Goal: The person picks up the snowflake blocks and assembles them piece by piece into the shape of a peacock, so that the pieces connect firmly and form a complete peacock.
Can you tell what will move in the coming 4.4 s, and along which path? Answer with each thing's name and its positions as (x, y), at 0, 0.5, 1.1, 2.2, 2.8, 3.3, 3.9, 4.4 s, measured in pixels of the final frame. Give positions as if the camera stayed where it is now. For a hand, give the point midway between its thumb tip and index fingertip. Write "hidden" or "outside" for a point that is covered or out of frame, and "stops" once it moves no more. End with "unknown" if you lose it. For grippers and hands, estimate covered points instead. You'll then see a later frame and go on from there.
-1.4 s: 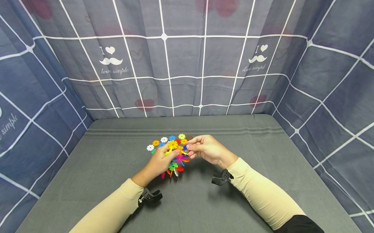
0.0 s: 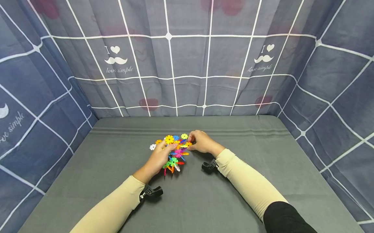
left hand: (175, 146) (177, 149) (180, 150) (178, 150) (168, 140) (172, 143) (174, 152) (174, 151)
right hand: (187, 146) (185, 137) (182, 143) (182, 139) (189, 143) (192, 137) (186, 139) (184, 139)

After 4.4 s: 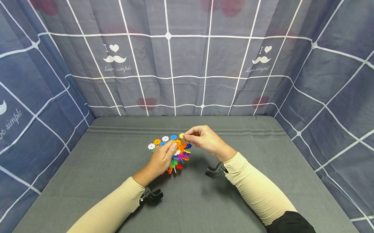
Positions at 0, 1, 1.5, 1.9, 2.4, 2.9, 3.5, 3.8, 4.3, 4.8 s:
multicolored snowflake block assembly: (178, 157) (178, 158) (177, 158) (166, 146) (170, 152) (175, 154) (176, 153) (176, 153) (177, 152) (184, 152)
brown snowflake block: (185, 141) (183, 144) (183, 144) (174, 132) hidden hidden hidden hidden hidden hidden
lime yellow snowflake block: (182, 136) (182, 136) (182, 136) (182, 136) (185, 139) (181, 134) (179, 139) (179, 138) (174, 131) (178, 130)
left hand: (173, 150) (173, 151) (174, 149) (157, 131) (165, 138) (169, 147) (171, 149) (171, 148) (170, 137) (174, 138)
right hand: (182, 138) (182, 144) (181, 144) (185, 135) (183, 138) (179, 133) (176, 140) (175, 140) (179, 128) (190, 140)

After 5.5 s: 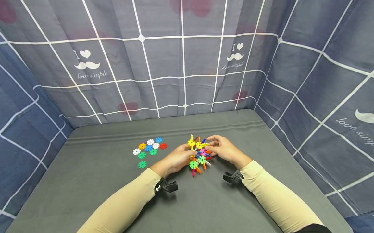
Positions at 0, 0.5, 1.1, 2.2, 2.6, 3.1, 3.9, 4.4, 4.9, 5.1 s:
multicolored snowflake block assembly: (199, 155) (199, 153) (196, 154) (194, 145) stops
green snowflake block: (143, 164) (143, 164) (143, 164) (143, 164) (141, 161) (145, 151) (159, 151) (161, 154) (170, 154) (173, 154)
green snowflake block: (153, 152) (153, 152) (153, 152) (153, 152) (154, 151) (156, 149) (165, 148) (164, 152) (170, 147) (170, 149)
left hand: (195, 150) (193, 150) (192, 163) (138, 164) (138, 164) (143, 152) (157, 154) (158, 156) (144, 149) (140, 154)
right hand: (204, 145) (208, 152) (202, 163) (177, 159) (148, 154) (150, 152) (164, 148) (163, 151) (167, 145) (166, 146)

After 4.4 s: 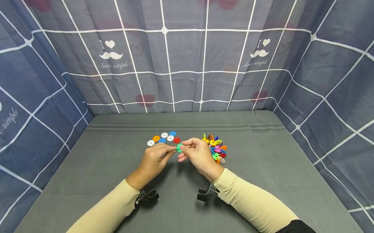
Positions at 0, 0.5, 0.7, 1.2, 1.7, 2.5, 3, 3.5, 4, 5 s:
green snowflake block: (176, 150) (185, 151) (188, 151) (190, 154) (192, 152) (193, 152) (191, 155) (192, 152) (188, 151) (186, 155)
green snowflake block: hidden hidden (157, 147) (162, 141) (177, 149) (179, 151) (180, 153) (181, 145) (186, 136) (183, 140)
green snowflake block: (179, 148) (186, 144) (186, 145) (183, 153) (185, 151) (185, 151) (185, 154) (185, 150) (186, 144) (183, 147)
white snowflake block: (151, 143) (151, 143) (151, 143) (151, 143) (151, 143) (151, 143) (151, 143) (151, 143) (174, 146) (177, 149)
left hand: (174, 151) (160, 142) (155, 147) (157, 144) (174, 152) (176, 154) (178, 155) (149, 143) (171, 147) (177, 151)
right hand: (178, 147) (183, 141) (182, 142) (179, 151) (183, 150) (183, 150) (181, 153) (182, 147) (186, 143) (183, 146)

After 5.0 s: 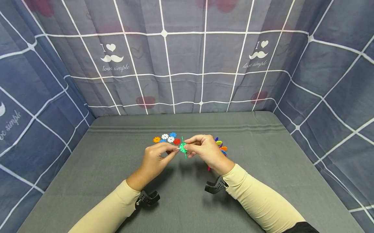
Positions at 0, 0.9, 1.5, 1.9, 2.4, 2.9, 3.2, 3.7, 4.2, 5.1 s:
green snowflake block: (186, 155) (191, 161) (190, 155) (190, 154) (192, 152) (189, 154) (188, 155) (189, 157) (191, 156) (177, 150)
green snowflake block: (183, 140) (182, 150) (184, 141) (185, 141) (182, 143) (186, 139) (186, 140) (185, 143) (183, 145) (190, 142)
green snowflake block: (183, 148) (186, 156) (186, 148) (186, 148) (186, 148) (186, 147) (186, 147) (185, 150) (186, 151) (183, 146)
white snowflake block: (176, 150) (180, 160) (179, 152) (177, 149) (177, 149) (178, 151) (178, 152) (173, 148) (173, 148) hidden

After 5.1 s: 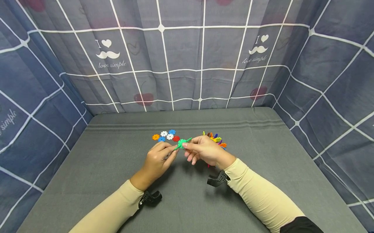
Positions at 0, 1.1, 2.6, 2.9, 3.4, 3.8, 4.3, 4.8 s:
green snowflake block: (176, 148) (167, 141) (181, 141) (182, 143) (181, 140) (180, 141) (179, 138) (176, 139)
green snowflake block: (189, 140) (199, 128) (192, 136) (193, 136) (195, 142) (194, 143) (194, 142) (188, 145)
green snowflake block: (182, 144) (193, 132) (186, 140) (188, 141) (186, 144) (185, 145) (185, 143) (181, 144)
white snowflake block: hidden (172, 163) (173, 163) (171, 161) (178, 147) (179, 148) (180, 148) (177, 149)
left hand: (176, 150) (168, 145) (174, 161) (171, 163) (177, 149) stops
right hand: (181, 149) (192, 137) (186, 146) (189, 137) (183, 143) (181, 145) (182, 143) (179, 145)

